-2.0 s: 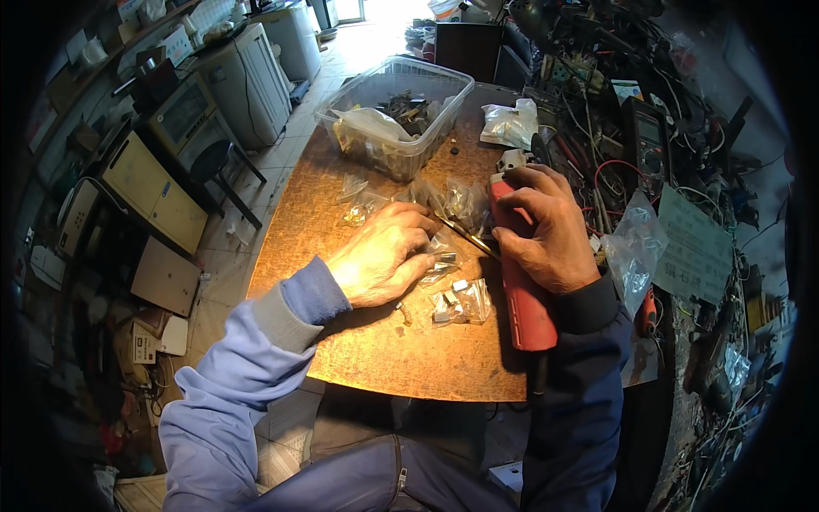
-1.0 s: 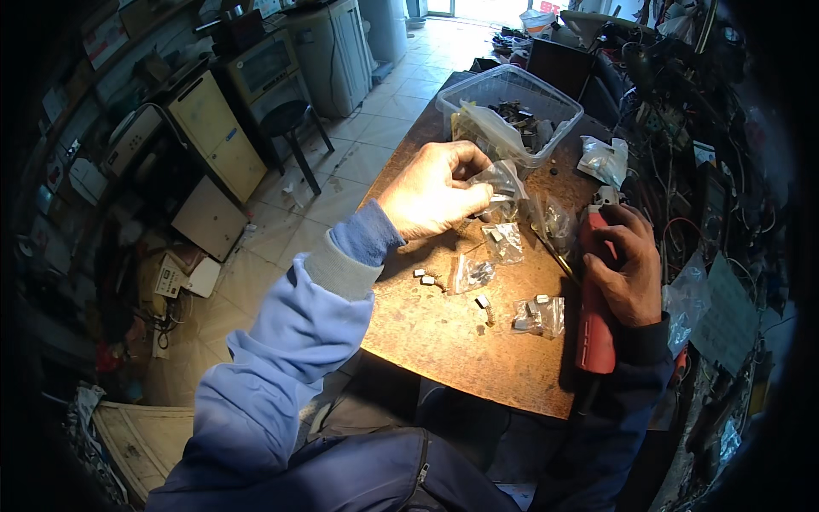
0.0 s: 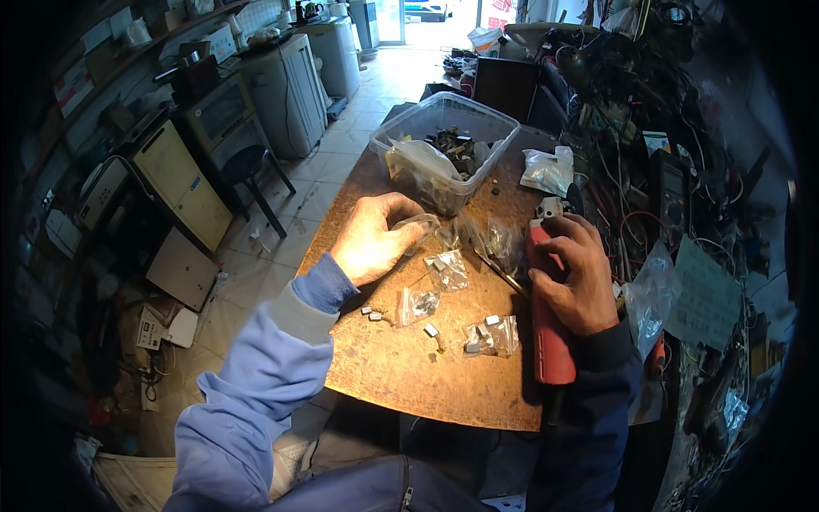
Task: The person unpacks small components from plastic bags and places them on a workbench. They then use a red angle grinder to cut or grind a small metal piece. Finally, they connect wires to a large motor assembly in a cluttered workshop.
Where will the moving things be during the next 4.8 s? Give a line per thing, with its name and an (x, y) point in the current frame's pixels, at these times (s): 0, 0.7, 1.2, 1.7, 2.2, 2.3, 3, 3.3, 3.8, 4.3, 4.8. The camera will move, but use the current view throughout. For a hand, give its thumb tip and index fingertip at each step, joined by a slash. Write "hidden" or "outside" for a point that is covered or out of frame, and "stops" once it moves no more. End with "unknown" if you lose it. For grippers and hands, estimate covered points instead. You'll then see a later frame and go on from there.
small clear zip bag of parts: (424, 230) (428, 231) hidden hidden hidden hidden hidden hidden hidden hidden (407, 252)
small clear zip bag of brass-tipped carbon brushes: (484, 237) (464, 232) (447, 230) (453, 216) (455, 217) (457, 217) (464, 219) (461, 218) (462, 221) (460, 221) (476, 227)
left hand: (421, 229)/(422, 221) (414, 231)/(409, 221) (442, 245)/(430, 213) (451, 237)/(454, 207) (442, 238)/(451, 212) (443, 239)/(451, 213) (444, 222)/(454, 217) (442, 214)/(449, 216) (443, 218)/(447, 218) (438, 230)/(437, 228) (371, 323)/(366, 304)
right hand: (543, 274)/(547, 248) (477, 240)/(472, 223) (477, 232)/(469, 221) (476, 230)/(475, 214) (473, 233)/(475, 217) (474, 233)/(476, 217) (477, 233)/(481, 219) (478, 231)/(481, 220) (483, 227)/(483, 217) stops

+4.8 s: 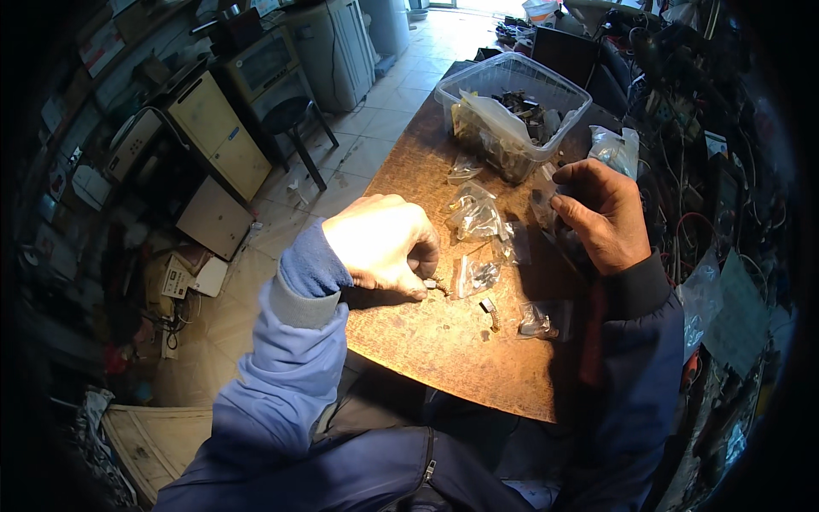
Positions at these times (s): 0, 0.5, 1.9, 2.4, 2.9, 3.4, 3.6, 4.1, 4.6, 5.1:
small clear zip bag of brass-tipped carbon brushes: (546, 198) (542, 198) (538, 196) (489, 125) (490, 138) (519, 157) (523, 157) (533, 181) (542, 177) (542, 184)
carbon brush with spring lead: (488, 306) (488, 306) (488, 306) (488, 306) (488, 306) (488, 306) (501, 294) (543, 253) (564, 213) (560, 218)
left hand: (422, 290)/(418, 268) (422, 284)/(423, 269) (528, 216)/(535, 204) (481, 138)/(484, 142) (484, 152)/(478, 149) (511, 179)/(508, 170) (510, 177)/(509, 168) (518, 198)/(518, 187) (523, 196)/(526, 186) (520, 205)/(522, 187)
right hand: (558, 205)/(556, 183) (558, 204)/(556, 183) (560, 197)/(555, 183) (598, 164)/(591, 158) (562, 194)/(563, 191) (541, 263)/(557, 250) (499, 313)/(521, 298) (545, 247)/(548, 228) (571, 215)/(568, 194) (569, 216)/(567, 197)

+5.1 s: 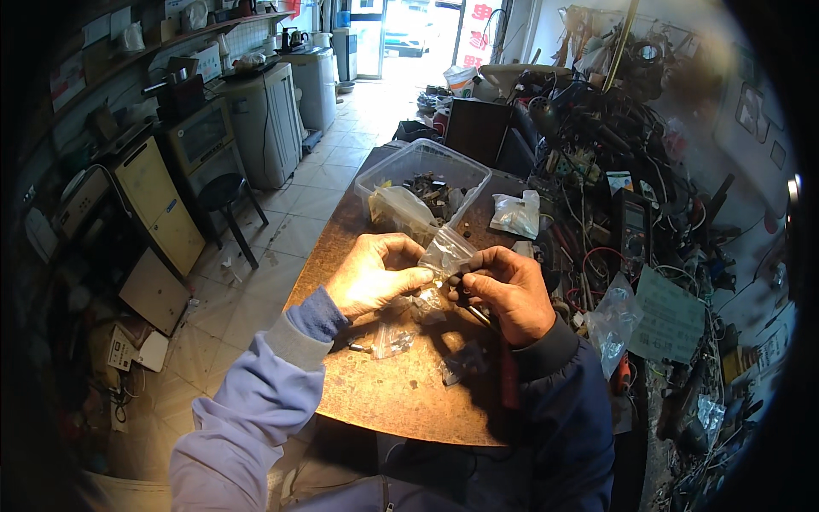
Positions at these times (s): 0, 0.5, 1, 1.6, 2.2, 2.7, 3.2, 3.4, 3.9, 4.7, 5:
small clear zip bag of brass-tipped carbon brushes: (444, 256) (440, 270) (438, 280) (440, 287) (444, 291) (443, 290) (441, 294) (440, 293) (439, 287) stops
left hand: (428, 276)/(429, 260) (436, 282)/(443, 272) (439, 288)/(447, 273) (445, 296)/(446, 274) (446, 303)/(448, 285) (448, 304)/(451, 288) (446, 303)/(448, 293) (445, 305)/(447, 295) (446, 300)/(447, 290) (445, 287)/(453, 270) (442, 287)/(448, 274)
right hand: (469, 279)/(467, 263) (463, 284)/(455, 273) (460, 282)/(453, 279) (459, 284)/(456, 281) (461, 290)/(459, 287) (461, 290)/(461, 290) (458, 290)/(459, 293) (457, 291)/(458, 294) (461, 289)/(459, 282) (460, 287)/(464, 274) (462, 287)/(466, 278)

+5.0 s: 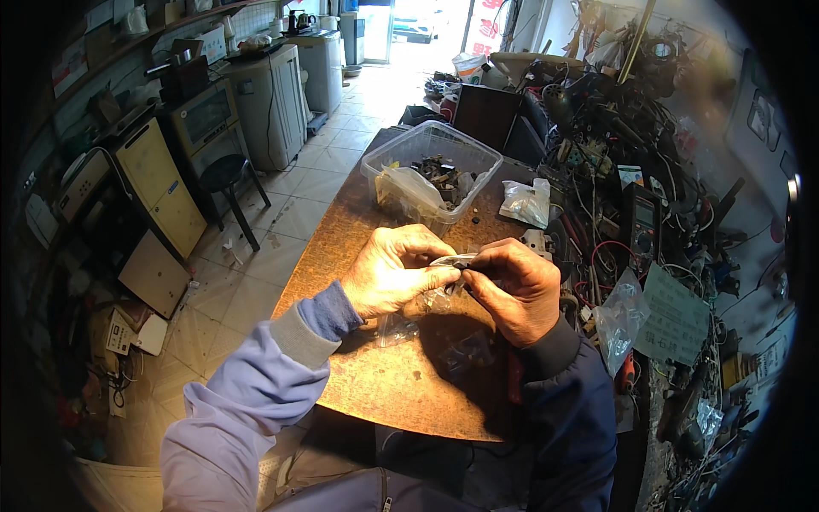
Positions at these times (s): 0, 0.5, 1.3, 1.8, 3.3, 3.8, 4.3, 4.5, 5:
small clear zip bag of brass-tipped carbon brushes: (450, 271) (448, 270) (447, 262) (442, 258) (400, 268) hidden hidden hidden hidden
carbon brush with spring lead: hidden hidden (482, 258) (487, 259) hidden hidden (470, 326) stops
left hand: (452, 275)/(458, 261) (454, 271)/(459, 260) (437, 254)/(446, 241) (429, 256)/(441, 233) (400, 282)/(395, 251) (441, 279)/(447, 237) (450, 289)/(457, 246) stops
right hand: (472, 276)/(476, 266) (473, 278)/(474, 265) (482, 267)/(478, 249) (483, 265)/(478, 251) (463, 315)/(463, 284) (485, 277)/(481, 265) (487, 275)/(482, 262) (482, 278)/(478, 265) (471, 288)/(473, 263)

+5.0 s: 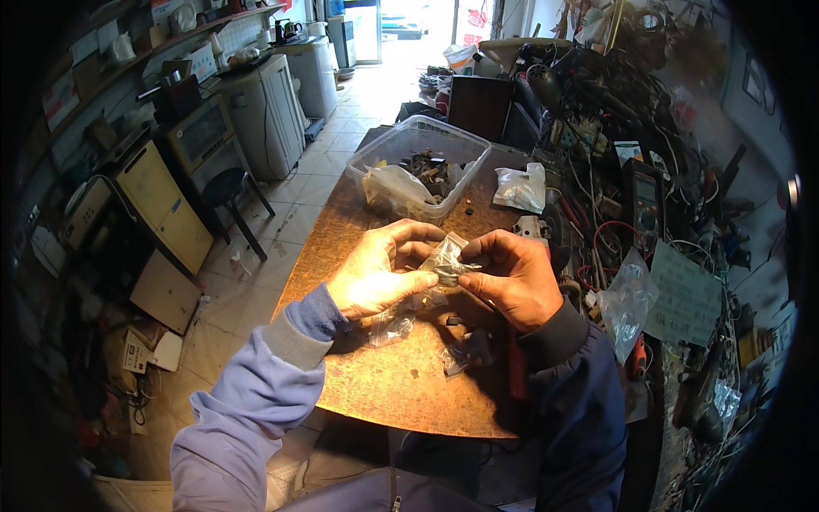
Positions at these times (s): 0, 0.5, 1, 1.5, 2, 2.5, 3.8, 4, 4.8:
small crinkled clear bag of parts: (447, 260) (408, 256) (412, 260) hidden hidden hidden hidden hidden hidden
small clear zip bag of metal parts: hidden (470, 259) (476, 254) (469, 252) (454, 250) (445, 241) (511, 202) (532, 202) (515, 209)
small clear zip bag of carbon brushes: hidden hidden hidden hidden hidden hidden (475, 264) (475, 264) (467, 231)
left hand: (438, 280)/(442, 237) (407, 260)/(405, 233) (416, 263)/(417, 242) (449, 273)/(450, 241) (431, 253)/(436, 242) (418, 237)/(424, 234) (437, 258)/(437, 248) (452, 268)/(456, 244) (447, 231)/(457, 236)
right hand: (462, 281)/(462, 255) (488, 265)/(497, 249) (499, 255)/(496, 244) (492, 248)/(486, 240) (486, 256)/(480, 243) (490, 253)/(487, 221) (525, 217)/(517, 219) (542, 209)/(533, 212) (524, 218)/(517, 224)

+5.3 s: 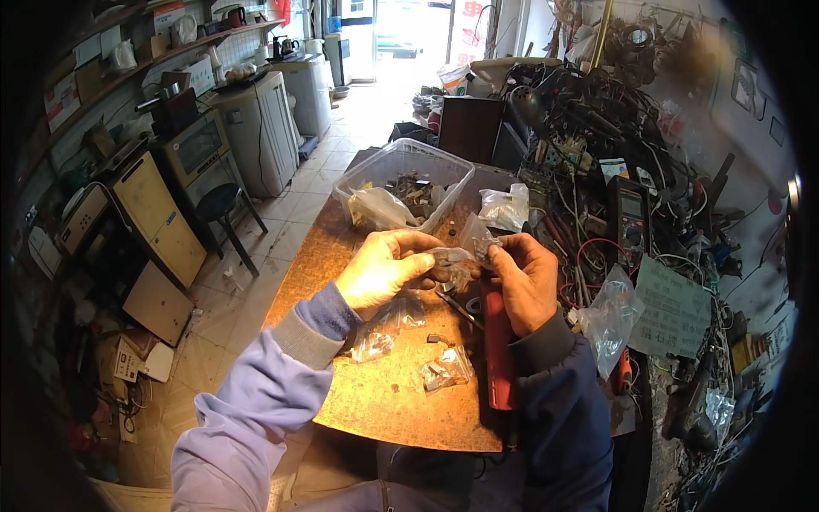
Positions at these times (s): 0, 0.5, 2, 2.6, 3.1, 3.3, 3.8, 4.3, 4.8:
left hand: (435, 257)/(442, 249) (431, 249)/(438, 244) (454, 275)/(453, 263) (448, 266)/(452, 263) (449, 269)/(453, 270) (449, 269)/(450, 271) (447, 273)/(447, 276) (448, 279)/(446, 281) (446, 270)/(445, 267)
right hand: (494, 247)/(489, 249) (479, 260)/(480, 253) (468, 270)/(464, 264) (456, 280)/(459, 268) (462, 279)/(460, 270) (461, 281)/(459, 272) (461, 283)/(458, 278) (464, 285)/(463, 274) (465, 282)/(458, 267)

